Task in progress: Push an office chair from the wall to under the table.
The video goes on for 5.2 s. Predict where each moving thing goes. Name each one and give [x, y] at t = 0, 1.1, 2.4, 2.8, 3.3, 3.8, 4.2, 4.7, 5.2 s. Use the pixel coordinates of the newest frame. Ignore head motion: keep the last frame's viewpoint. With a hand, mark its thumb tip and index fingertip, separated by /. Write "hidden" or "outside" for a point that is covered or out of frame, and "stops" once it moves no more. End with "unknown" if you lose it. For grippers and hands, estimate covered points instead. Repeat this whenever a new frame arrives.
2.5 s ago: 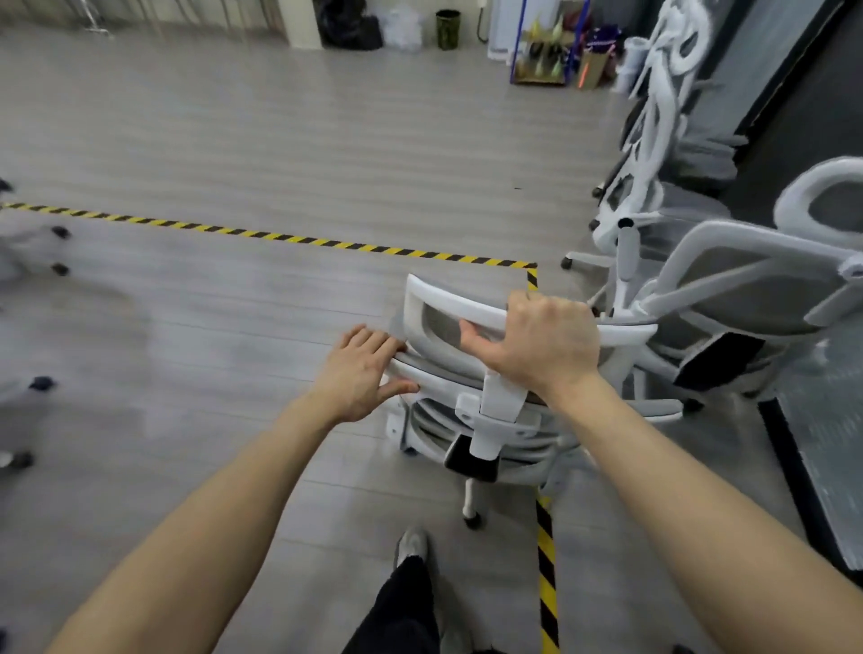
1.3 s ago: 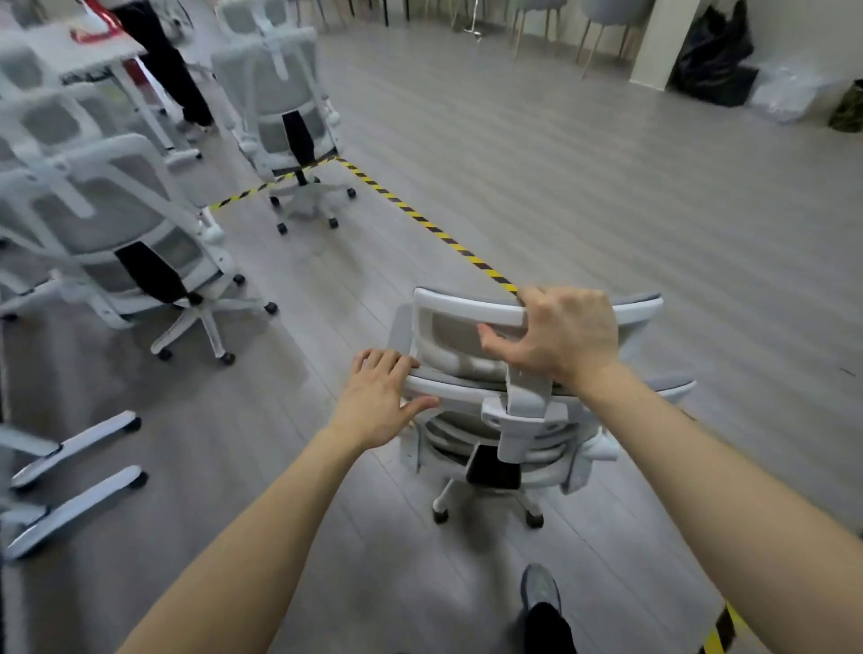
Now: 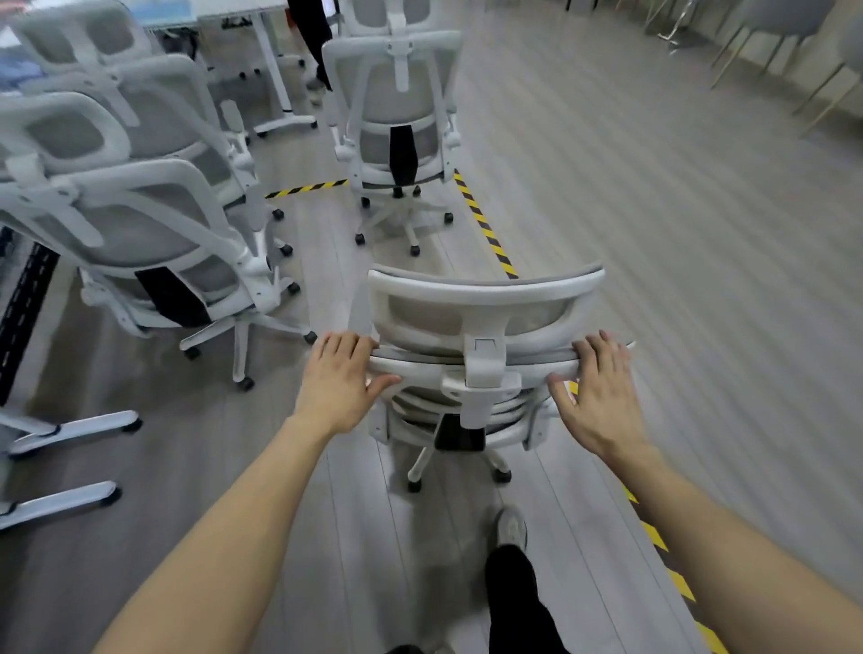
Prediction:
white mesh office chair: [465, 378] [446, 248] [429, 218] [431, 212] [434, 293] stops
left hand: [396, 372]/[368, 352] [404, 191]/[375, 190] [401, 152]/[372, 154] [399, 156]/[374, 149] [418, 204]/[399, 202] [510, 644]/outside outside unknown
right hand: [556, 375]/[579, 351] [495, 180]/[518, 164] [479, 142]/[499, 130] [479, 135]/[498, 129] [482, 182]/[482, 176] [480, 509]/[447, 505] outside unknown

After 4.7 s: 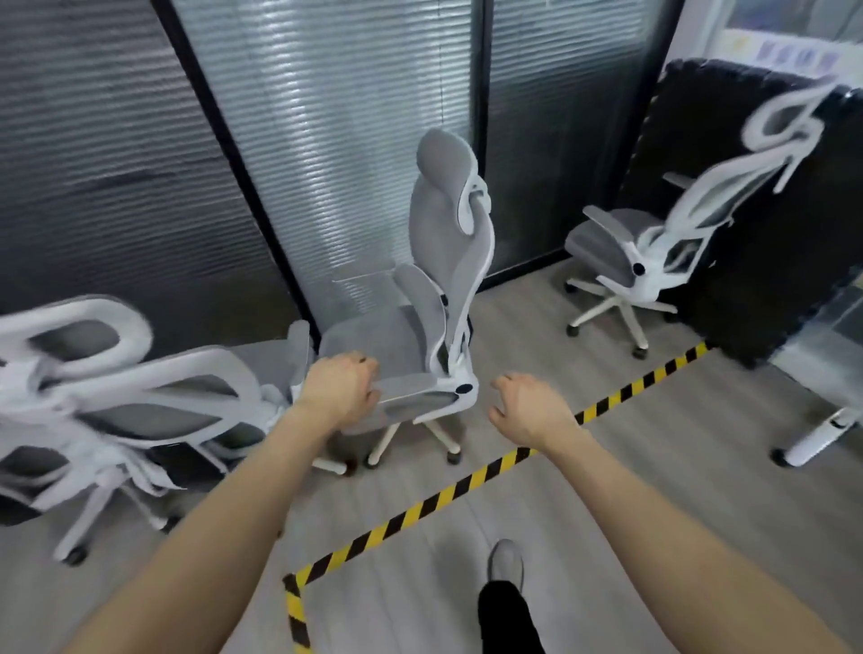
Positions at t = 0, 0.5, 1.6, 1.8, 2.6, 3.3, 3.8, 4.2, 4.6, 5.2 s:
white mesh office chair: [425, 324] [440, 304] [492, 401] [507, 425] [606, 448] [753, 594] outside outside outside outside
left hand: [381, 388]/[372, 368] [495, 173]/[467, 181] [569, 315]/[530, 313] [581, 364]/[537, 351] [692, 410]/[637, 374] outside outside outside outside unknown
right hand: [491, 404]/[500, 391] [521, 284]/[524, 283] [588, 338]/[616, 327] [609, 377]/[628, 378] [713, 500]/[763, 515] outside outside outside outside outside

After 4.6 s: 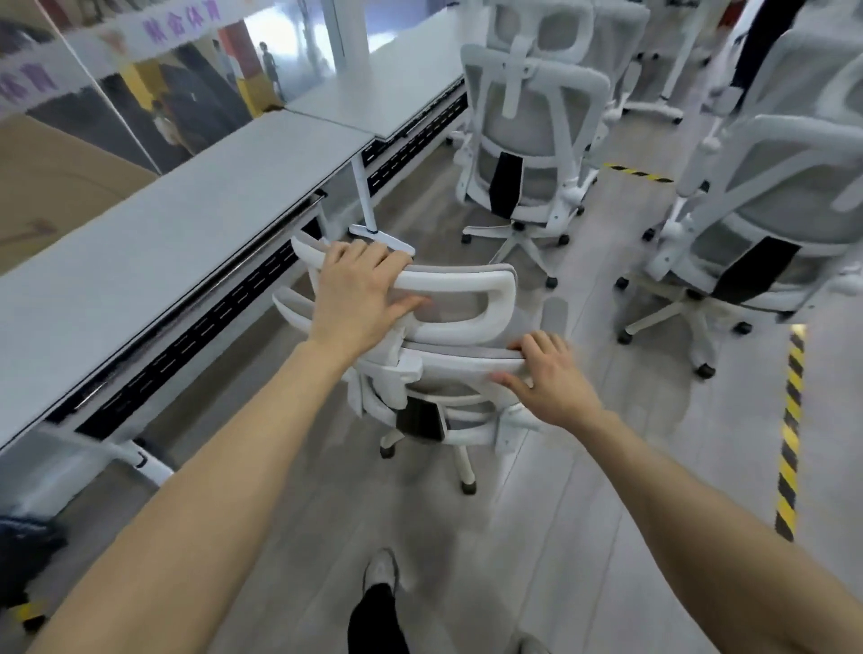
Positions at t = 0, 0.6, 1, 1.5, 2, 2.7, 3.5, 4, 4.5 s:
white mesh office chair: [431, 378] [390, 289] [401, 250] [388, 231] [377, 231] [382, 229] [336, 223] hidden hidden
left hand: [424, 296]/[397, 265] [414, 225]/[391, 207] [416, 190]/[399, 167] [414, 175]/[399, 155] [413, 177]/[396, 162] [413, 174]/[399, 154] [376, 295]/[387, 284] outside outside
right hand: [493, 372]/[514, 356] [448, 301]/[493, 310] [445, 260]/[487, 271] [429, 251]/[470, 254] [427, 257]/[477, 264] [426, 254]/[475, 260] [409, 351]/[443, 354] outside outside

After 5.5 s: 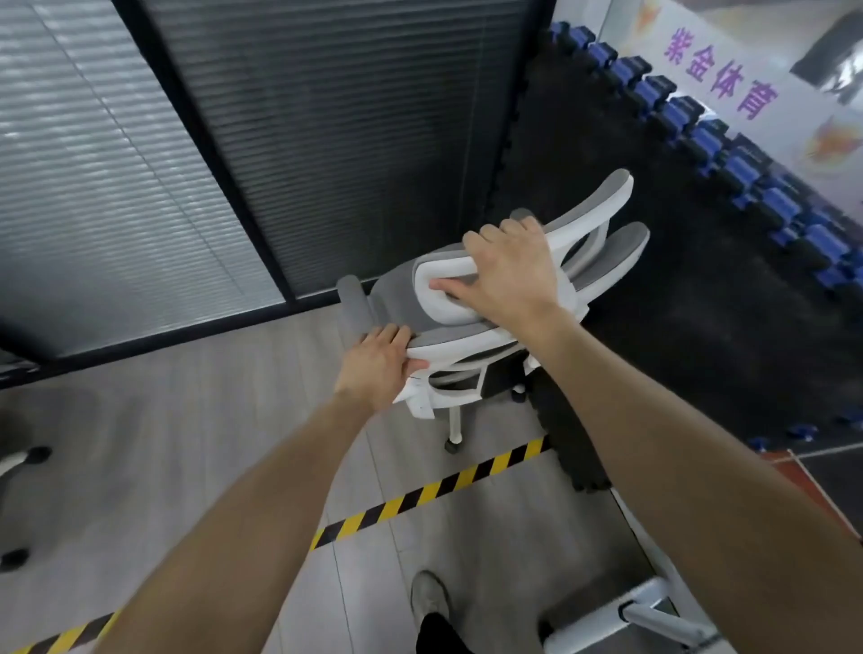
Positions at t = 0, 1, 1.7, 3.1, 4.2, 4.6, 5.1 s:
white mesh office chair: [485, 330] [315, 460] outside hidden hidden hidden hidden
left hand: [423, 356]/[403, 345] [239, 479]/[221, 462] outside unknown
right hand: [436, 277]/[482, 261] [249, 401]/[325, 369] outside unknown

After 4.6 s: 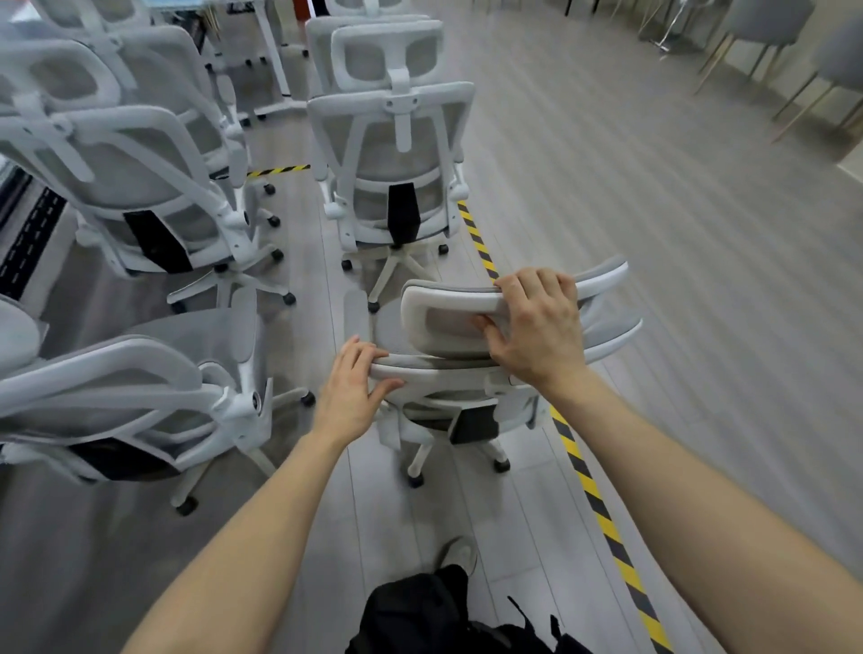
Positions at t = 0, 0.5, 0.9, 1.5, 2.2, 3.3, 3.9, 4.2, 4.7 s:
white mesh office chair: [479, 378] [448, 326] [432, 303] [427, 296] [424, 336] stops
left hand: [401, 377]/[385, 361] [378, 323]/[363, 309] [357, 296]/[342, 285] [359, 283]/[342, 270] [683, 420]/[679, 403] unknown
right hand: [484, 315]/[508, 294] [450, 252]/[470, 233] [420, 223]/[439, 206] [417, 213]/[436, 192] [848, 532]/[862, 538] unknown

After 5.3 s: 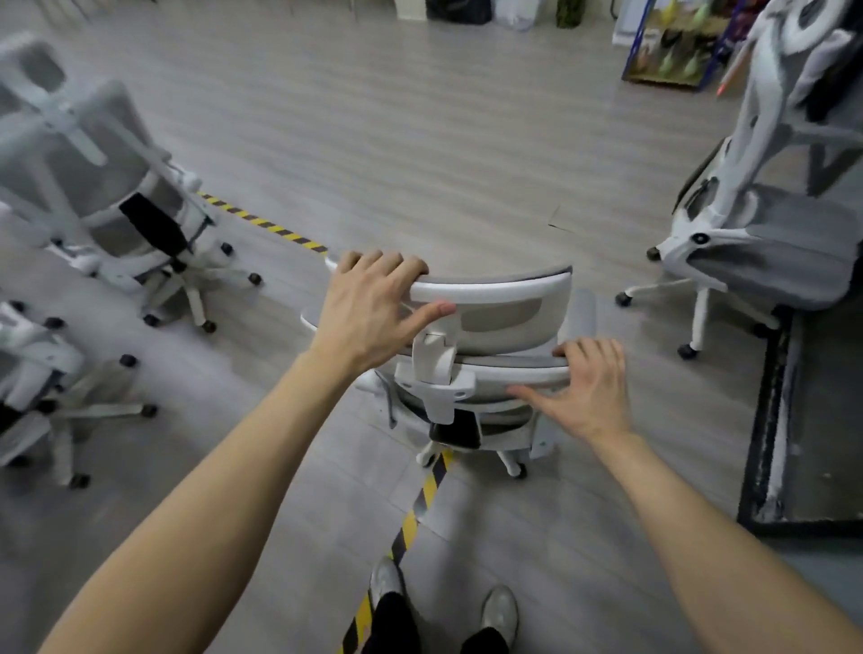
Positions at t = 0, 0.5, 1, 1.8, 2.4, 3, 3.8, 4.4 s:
white mesh office chair: [458, 378] [287, 431] [86, 506] outside outside outside [92, 411] hidden
left hand: [448, 298]/[412, 280] [246, 361]/[206, 343] [19, 456]/outside outside outside outside [356, 306]/[347, 290] [649, 184]/[639, 169]
right hand: [512, 385]/[562, 365] [362, 409]/[404, 371] [195, 463]/[237, 410] outside/[26, 455] outside outside [456, 300]/[464, 289] [767, 215]/[776, 209]

